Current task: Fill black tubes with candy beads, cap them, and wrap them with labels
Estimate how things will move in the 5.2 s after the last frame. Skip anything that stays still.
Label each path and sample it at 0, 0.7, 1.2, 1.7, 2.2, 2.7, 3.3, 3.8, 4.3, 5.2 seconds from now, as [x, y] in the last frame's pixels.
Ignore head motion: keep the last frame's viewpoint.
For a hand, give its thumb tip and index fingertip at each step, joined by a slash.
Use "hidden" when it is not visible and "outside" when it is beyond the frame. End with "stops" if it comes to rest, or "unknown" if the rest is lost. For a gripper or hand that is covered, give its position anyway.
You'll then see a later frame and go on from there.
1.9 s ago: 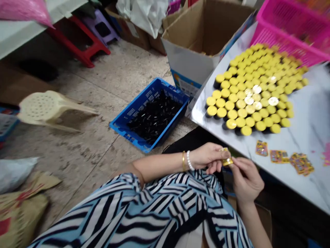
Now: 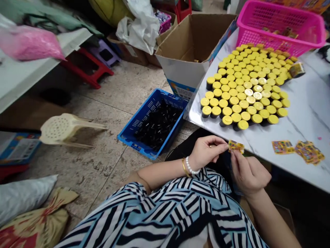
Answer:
yellow printed label sleeve: [236, 146] [227, 144] [226, 145] [220, 150] [221, 143] [221, 143] [220, 142] [218, 142] [222, 143] [219, 149]
black tube with yellow cap: [242, 125] [242, 125] [242, 125] [242, 125] [242, 147] [231, 146] [230, 148] [229, 146] [232, 149] [225, 152]
left hand: [232, 147]/[227, 147] [220, 143]/[219, 142] [222, 147]/[219, 144] [220, 148]/[220, 147] [218, 140]/[219, 141] [221, 138]/[219, 143] [218, 139]/[219, 142] [219, 140]/[219, 144] [220, 141]/[220, 143] [222, 160]/[225, 146]
right hand: [233, 156]/[234, 150] [227, 149]/[227, 149] [226, 149]/[226, 152] [236, 135]/[246, 134] [246, 149]/[248, 140] [232, 154]/[239, 143] [230, 157]/[238, 146] [229, 153]/[232, 143] [234, 155]/[237, 145] [227, 163]/[233, 149]

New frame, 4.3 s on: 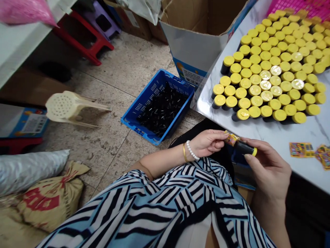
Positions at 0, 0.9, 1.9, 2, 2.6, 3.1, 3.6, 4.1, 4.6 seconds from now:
yellow printed label sleeve: [232, 139] [229, 146] [232, 148] [231, 148] [234, 160] [235, 158] [246, 145] [246, 148] outside
black tube with yellow cap: [245, 148] [235, 151] [234, 149] [234, 150] [235, 161] [238, 158] [250, 145] [251, 148] outside
left hand: [230, 137]/[230, 139] [232, 160]/[236, 143] [232, 152]/[232, 143] [231, 154]/[233, 144] [239, 154]/[236, 155] [241, 149]/[236, 153] [240, 140]/[242, 138] [244, 142]/[242, 142] [225, 132]/[222, 137]
right hand: [246, 155]/[250, 145] [236, 162]/[245, 148] [239, 159]/[244, 151] [237, 158]/[242, 150] [238, 163]/[240, 160] [239, 163]/[240, 151] [251, 155]/[252, 137] [256, 156]/[254, 139] outside

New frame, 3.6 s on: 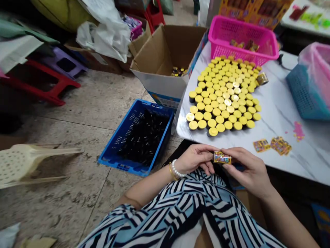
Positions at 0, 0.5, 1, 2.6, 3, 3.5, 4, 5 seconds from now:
yellow printed label sleeve: [221, 158] [223, 160] [263, 48] hidden hidden hidden hidden hidden
black tube with yellow cap: [223, 158] [224, 160] [263, 48] hidden hidden hidden hidden hidden
yellow printed label sleeve: [260, 145] [260, 145] [260, 145] [260, 145] [262, 146] [239, 162] [230, 163] [227, 164]
left hand: [215, 156]/[219, 151] [220, 156]/[221, 154] [206, 150]/[206, 153] [199, 150]/[200, 153] [213, 164]/[212, 166] [238, 163]/[233, 163] [227, 162]/[222, 159] [223, 164]/[219, 161]
right hand: [227, 164]/[222, 151] [230, 164]/[225, 152] [266, 55]/[271, 54] unknown

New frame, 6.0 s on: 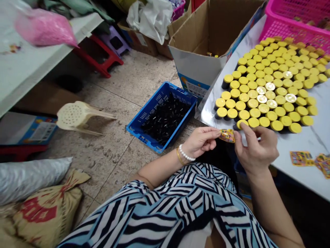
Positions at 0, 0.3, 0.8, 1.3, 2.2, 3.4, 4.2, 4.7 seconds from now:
yellow printed label sleeve: [227, 136] [225, 138] [230, 139] [233, 142] [276, 142] [312, 150] [297, 155] [294, 148]
black tube with yellow cap: [241, 125] [239, 131] [248, 145] [243, 146] [284, 147] [320, 154] [300, 155] [296, 148]
left hand: [223, 132]/[221, 134] [221, 131]/[220, 132] [228, 135]/[223, 136] [230, 137]/[226, 139] [294, 157]/[291, 142] outside/[318, 154] [323, 147]/[296, 155] [314, 139]/[297, 155]
right hand: [238, 133]/[243, 123] [235, 135]/[240, 131] [254, 148]/[256, 139] [243, 149]/[252, 143] [273, 156]/[299, 150] [325, 159]/outside [300, 159]/[309, 158] [304, 154]/[313, 148]

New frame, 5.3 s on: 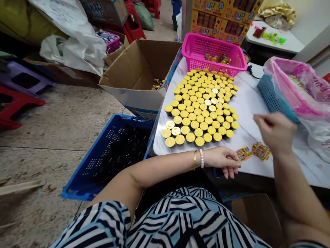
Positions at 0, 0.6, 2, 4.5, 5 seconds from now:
yellow printed label sleeve: [244, 153] [234, 155] [218, 157] [206, 162] [205, 160]
black tube with yellow cap: [200, 142] [200, 142] [200, 142] [211, 163] [208, 162]
left hand: [248, 167]/[239, 167] [239, 162]/[229, 158] [222, 169]/[212, 162] [211, 172]/[210, 158] [212, 171]/[211, 158]
right hand: [253, 115]/[254, 114] [235, 161]/[236, 157] [218, 160]/[217, 163] [215, 170]/[217, 157] [213, 172]/[216, 161]

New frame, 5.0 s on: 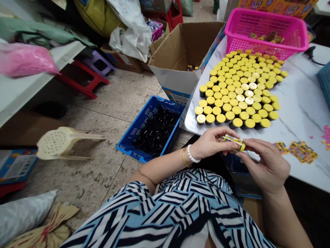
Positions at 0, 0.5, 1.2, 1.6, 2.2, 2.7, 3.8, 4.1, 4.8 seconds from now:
yellow printed label sleeve: [233, 141] [232, 142] [261, 106] hidden hidden hidden hidden hidden hidden
black tube with yellow cap: [236, 143] [234, 144] [262, 106] hidden hidden hidden hidden hidden hidden
yellow printed label sleeve: [280, 147] [280, 147] [280, 147] [280, 147] [256, 153] [237, 147] [230, 147] [223, 145] [188, 136]
left hand: [242, 147]/[241, 139] [237, 147]/[237, 139] [230, 145]/[226, 135] [215, 141]/[216, 141] [252, 150]/[244, 152] [234, 146]/[226, 141] [226, 150]/[223, 143] [217, 148]/[213, 141] [188, 133]/[189, 133]
right hand: [238, 154]/[246, 142] [242, 149]/[240, 138] [264, 107]/[269, 99] [325, 43]/[310, 54] [261, 155]/[262, 152] [243, 143]/[238, 145] [232, 146]/[232, 147] [228, 144]/[228, 146] [205, 127]/[202, 119]

